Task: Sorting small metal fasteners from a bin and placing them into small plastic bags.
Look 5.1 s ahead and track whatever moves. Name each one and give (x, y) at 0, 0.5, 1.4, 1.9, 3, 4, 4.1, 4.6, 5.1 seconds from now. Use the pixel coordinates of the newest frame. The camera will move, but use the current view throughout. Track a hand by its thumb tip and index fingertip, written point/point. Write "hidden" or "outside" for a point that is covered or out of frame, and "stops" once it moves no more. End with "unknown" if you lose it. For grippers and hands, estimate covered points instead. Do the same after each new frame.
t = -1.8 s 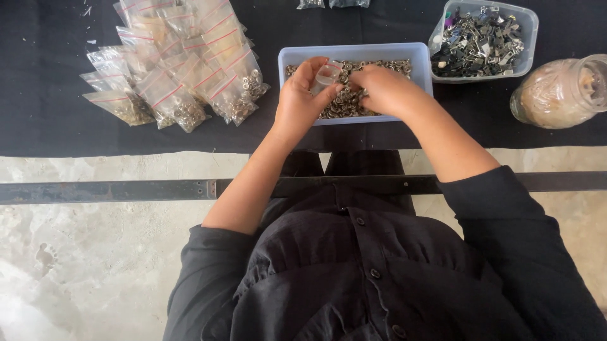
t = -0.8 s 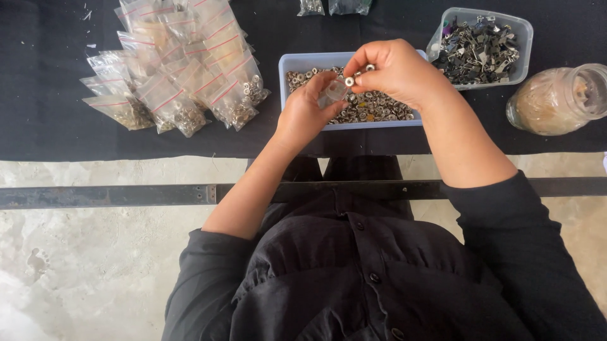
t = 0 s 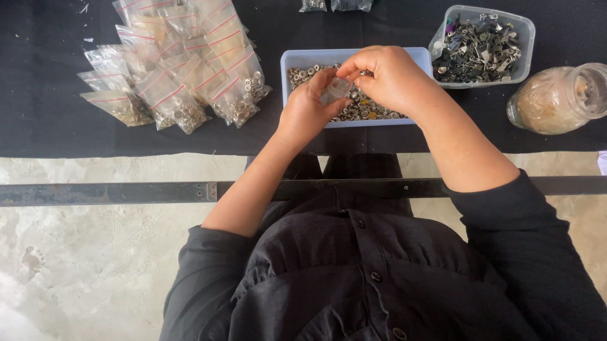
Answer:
small clear zip bag: (337, 90) (336, 91) (334, 85) (330, 61) (330, 73) (336, 81) stops
pinch of silver metal fasteners: hidden hidden hidden hidden (381, 81) (357, 65) (355, 65) (355, 67) hidden
left hand: (346, 103)/(335, 75) (346, 102)/(332, 86) (344, 96)/(335, 73) (344, 74)/(330, 48) (341, 84)/(331, 62) (346, 93)/(340, 68) stops
right hand: (361, 77)/(340, 77) (357, 78)/(328, 78) (388, 109)/(389, 95) (377, 96)/(369, 93) (387, 78)/(379, 72) (357, 70)/(343, 65) (354, 72)/(338, 74) (352, 74)/(339, 76) (347, 67)/(334, 74)

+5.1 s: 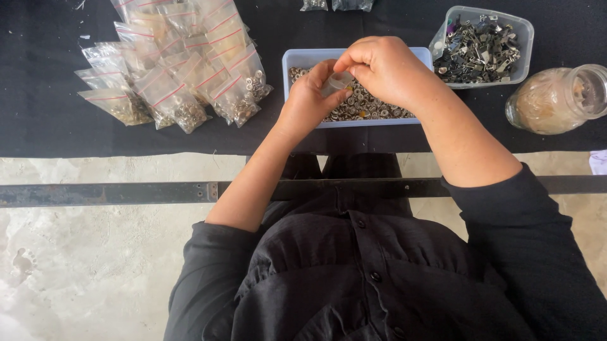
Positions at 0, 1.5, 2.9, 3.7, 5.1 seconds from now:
small clear zip bag: (338, 81) (351, 94) (375, 130) outside outside
left hand: (348, 94)/(341, 70) (354, 100)/(357, 74) (380, 156)/(389, 117) outside (362, 105)/(355, 57)
right hand: (350, 67)/(336, 73) (381, 64)/(383, 63) (389, 126)/(392, 124) (455, 155)/(447, 145) (592, 91)/(588, 97)

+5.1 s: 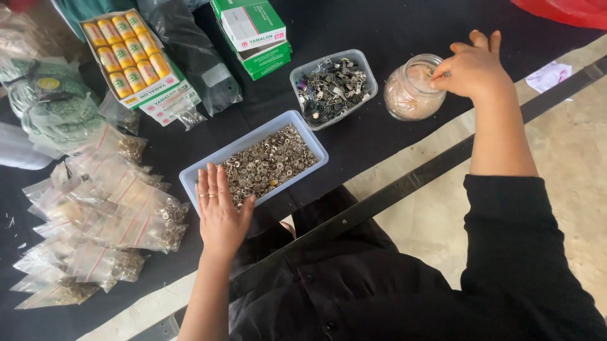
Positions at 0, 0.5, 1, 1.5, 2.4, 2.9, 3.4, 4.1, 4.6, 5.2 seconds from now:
small clear zip bag: hidden (429, 79) (406, 79) (278, 184) (277, 225) (280, 242) (277, 263) (249, 261) stops
left hand: (253, 195)/(220, 169) (253, 195)/(222, 170) (270, 197)/(260, 170) (260, 186)/(267, 173) (287, 225)/(281, 214) (303, 251)/(289, 218) (291, 283)/(297, 253) (262, 270)/(271, 247) (247, 277)/(259, 249) (247, 276)/(260, 248)
right hand: (431, 81)/(434, 84) (441, 70)/(446, 78) (446, 66)/(444, 68) (297, 172)/(295, 170) (280, 232)/(272, 223) (277, 263)/(301, 247) (285, 287)/(298, 270) (267, 275)/(249, 258) (216, 198)/(206, 201) (247, 195)/(253, 194)

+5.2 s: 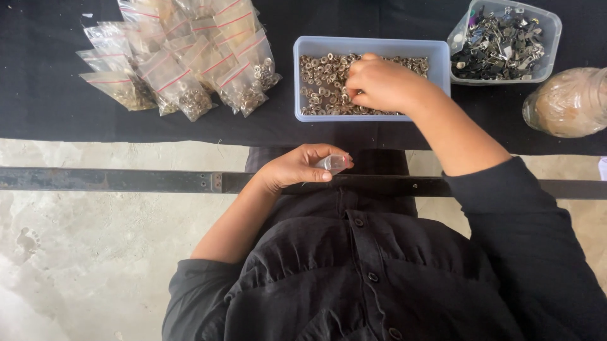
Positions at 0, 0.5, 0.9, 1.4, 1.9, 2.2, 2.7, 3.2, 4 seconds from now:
small clear zip bag: (331, 165) (335, 156) (350, 66) (352, 67) (352, 76) stops
handful of silver metal fasteners: hidden hidden hidden (392, 76) (399, 69) (398, 70) (398, 71) (400, 71) (389, 64)
left hand: (329, 178)/(348, 160) (332, 176)/(354, 146) (364, 84)/(362, 48) (369, 90)/(360, 52) (358, 97)/(355, 62) stops
right hand: (355, 101)/(359, 104) (381, 116)/(365, 74) (374, 94)/(363, 87) (395, 73)/(392, 60) (394, 76)/(392, 60) (398, 70)/(393, 54) (396, 78)/(387, 62) (402, 73)/(393, 56) (391, 66)/(381, 53)

